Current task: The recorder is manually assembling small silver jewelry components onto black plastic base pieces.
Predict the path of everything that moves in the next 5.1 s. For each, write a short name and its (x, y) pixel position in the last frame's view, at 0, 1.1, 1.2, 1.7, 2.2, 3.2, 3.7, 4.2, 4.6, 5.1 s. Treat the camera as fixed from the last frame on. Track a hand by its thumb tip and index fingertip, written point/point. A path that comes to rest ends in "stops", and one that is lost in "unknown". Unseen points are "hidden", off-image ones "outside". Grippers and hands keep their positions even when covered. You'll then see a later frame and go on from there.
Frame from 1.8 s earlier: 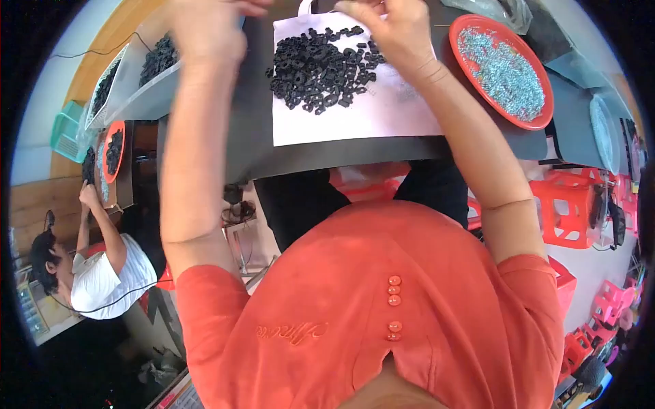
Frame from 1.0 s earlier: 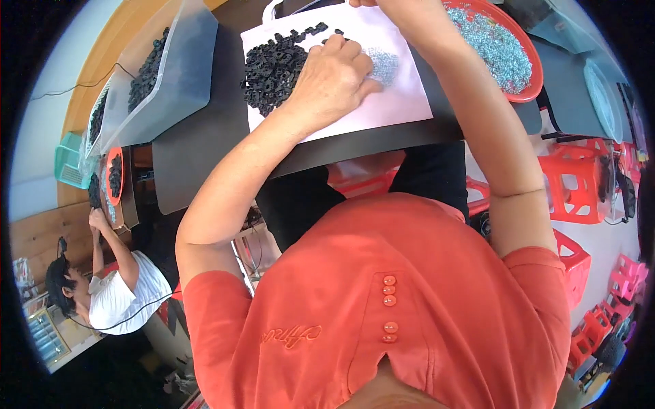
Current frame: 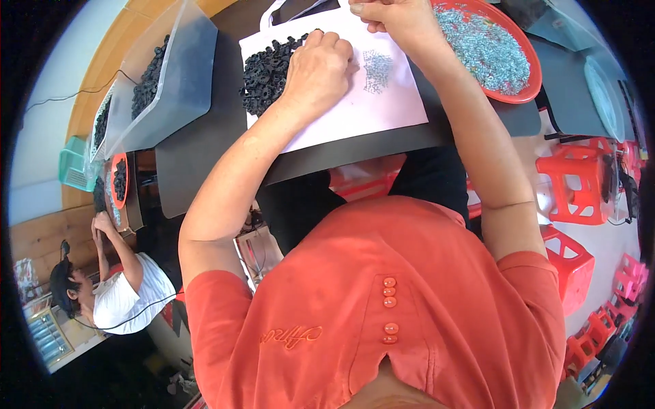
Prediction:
black plastic base piece: hidden hidden hidden hidden hidden (308, 40) (272, 24) (275, 22) (260, 17) (276, 22)
left hand: (348, 64)/(345, 57) (317, 17)/(319, 26) (315, 20)/(318, 25) (317, 65)/(312, 55) (321, 60)/(313, 54) (308, 39)/(310, 36) (273, 27)/(274, 27) (275, 25)/(278, 24) (249, 24)/(259, 21) (270, 25)/(275, 21)
right hand: (353, 10)/(355, 10) (330, 21)/(325, 16) (334, 23)/(331, 18) (340, 32)/(339, 30) (339, 36)/(339, 33) (321, 48)/(308, 36) (338, 51)/(329, 52) (331, 52)/(329, 48) (260, 61)/(258, 60) (279, 54)/(280, 49)

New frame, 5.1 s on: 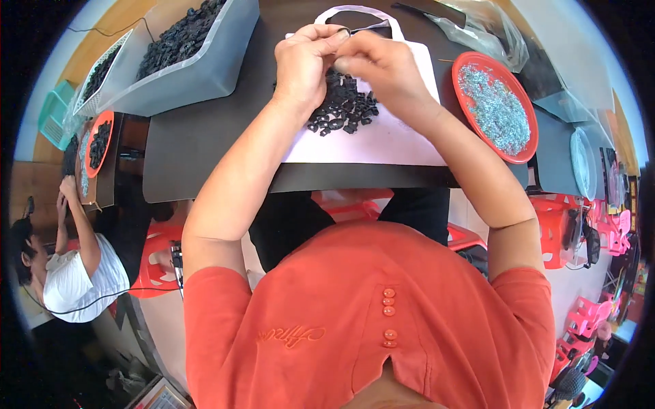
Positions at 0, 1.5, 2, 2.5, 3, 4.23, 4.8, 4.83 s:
black plastic base piece: (344, 31) (362, 50) (357, 52) (359, 51) (361, 56) (369, 53) outside outside
left hand: (338, 31)/(342, 29) (363, 54)/(361, 53) (357, 58)/(354, 59) (361, 56)/(360, 56) (361, 59)/(360, 60) (365, 52)/(369, 57) outside outside
right hand: (342, 63)/(342, 59) (376, 45)/(371, 50) (370, 53)/(367, 60) (373, 52)/(364, 56) (376, 56)/(373, 59) (363, 61)/(378, 53) (427, 14)/(435, 5) (429, 13)/(434, 4)

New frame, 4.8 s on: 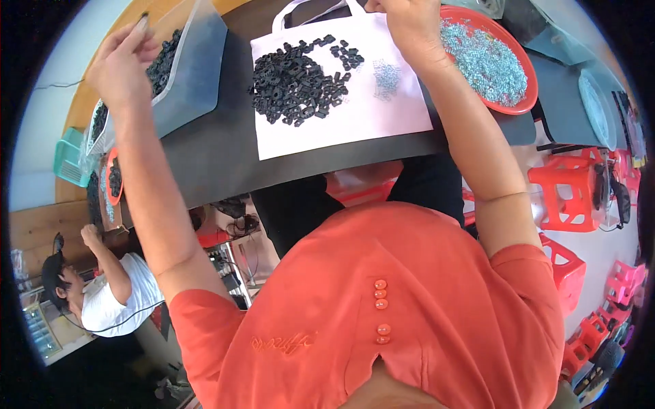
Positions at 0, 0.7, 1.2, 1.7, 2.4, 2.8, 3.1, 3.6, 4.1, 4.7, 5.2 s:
black plastic base piece: hidden hidden hidden hidden hidden (313, 47) (310, 49) (310, 53) (310, 47) (285, 40) (286, 40)
left hand: (147, 25)/(149, 22) (349, 71)/(353, 61) (328, 14)/(336, 24) (319, 12)/(333, 17) (314, 62)/(310, 57) (315, 51)/(315, 47) (312, 50)/(312, 47) (312, 56)/(309, 52) (317, 52)/(313, 51) (281, 41)/(285, 42) (285, 42)/(288, 42)
right hand: outside outside (341, 28)/(338, 13) (338, 19)/(339, 12) (328, 32)/(329, 32) (321, 35)/(316, 35) (317, 41)/(314, 39) (317, 38)/(314, 37) (319, 44)/(317, 40) (348, 33)/(344, 29) (351, 42)/(352, 39)

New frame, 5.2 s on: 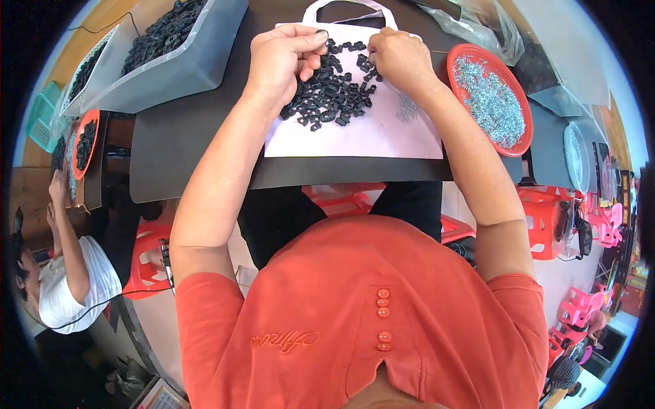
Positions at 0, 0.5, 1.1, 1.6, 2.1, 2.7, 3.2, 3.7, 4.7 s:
black plastic base piece: (322, 34) (331, 39) (335, 42) (336, 43) (336, 46) (336, 46) (338, 48) stops
left hand: (322, 35)/(323, 36) (331, 43)/(331, 42) (336, 48)/(335, 46) (338, 49)/(337, 47) (338, 51)/(338, 49) (339, 51)/(338, 51) (339, 51)/(338, 54) (337, 53)/(338, 53) (337, 58)/(334, 60)
right hand: (376, 54)/(377, 51) (358, 32)/(352, 30) (349, 38)/(340, 31) (351, 36)/(343, 28) (346, 39)/(339, 30) (347, 44)/(344, 47) (351, 44)/(346, 49) (348, 46)/(347, 50) (343, 61)/(350, 55)

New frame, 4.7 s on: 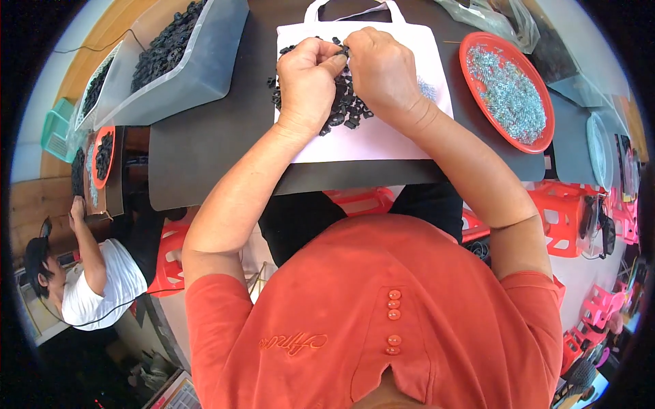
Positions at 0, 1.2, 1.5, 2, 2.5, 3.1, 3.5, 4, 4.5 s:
left hand: (342, 58)/(340, 60) (337, 40)/(349, 45) (337, 43)/(349, 50) outside (318, 23)/(317, 14) (397, 110)/(394, 100) (362, 114)/(367, 101) (366, 108)/(371, 100) (357, 48)/(361, 55)
right hand: (349, 60)/(355, 54) (344, 55)/(359, 42) (344, 60)/(359, 49) (363, 25)/outside outside outside outside outside (392, 3)/outside

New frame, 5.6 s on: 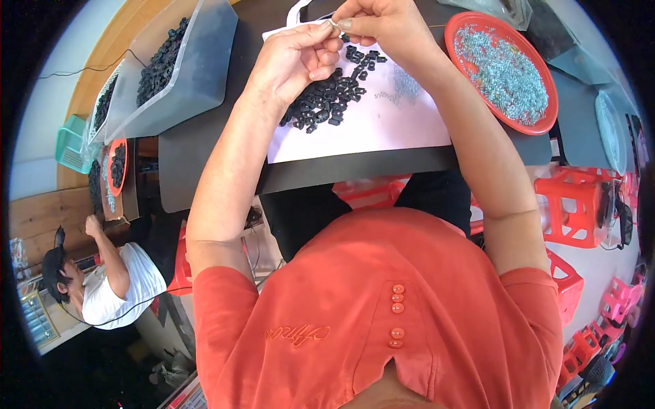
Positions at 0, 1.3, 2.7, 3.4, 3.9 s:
left hand: (326, 22)/(338, 36) (290, 50)/(290, 42) (309, 65)/(306, 56) (318, 35)/(328, 32) (323, 35)/(331, 31)
right hand: (340, 26)/(339, 25) (326, 67)/(321, 62) (339, 41)/(339, 39) (337, 32)/(336, 30) (342, 26)/(341, 25)

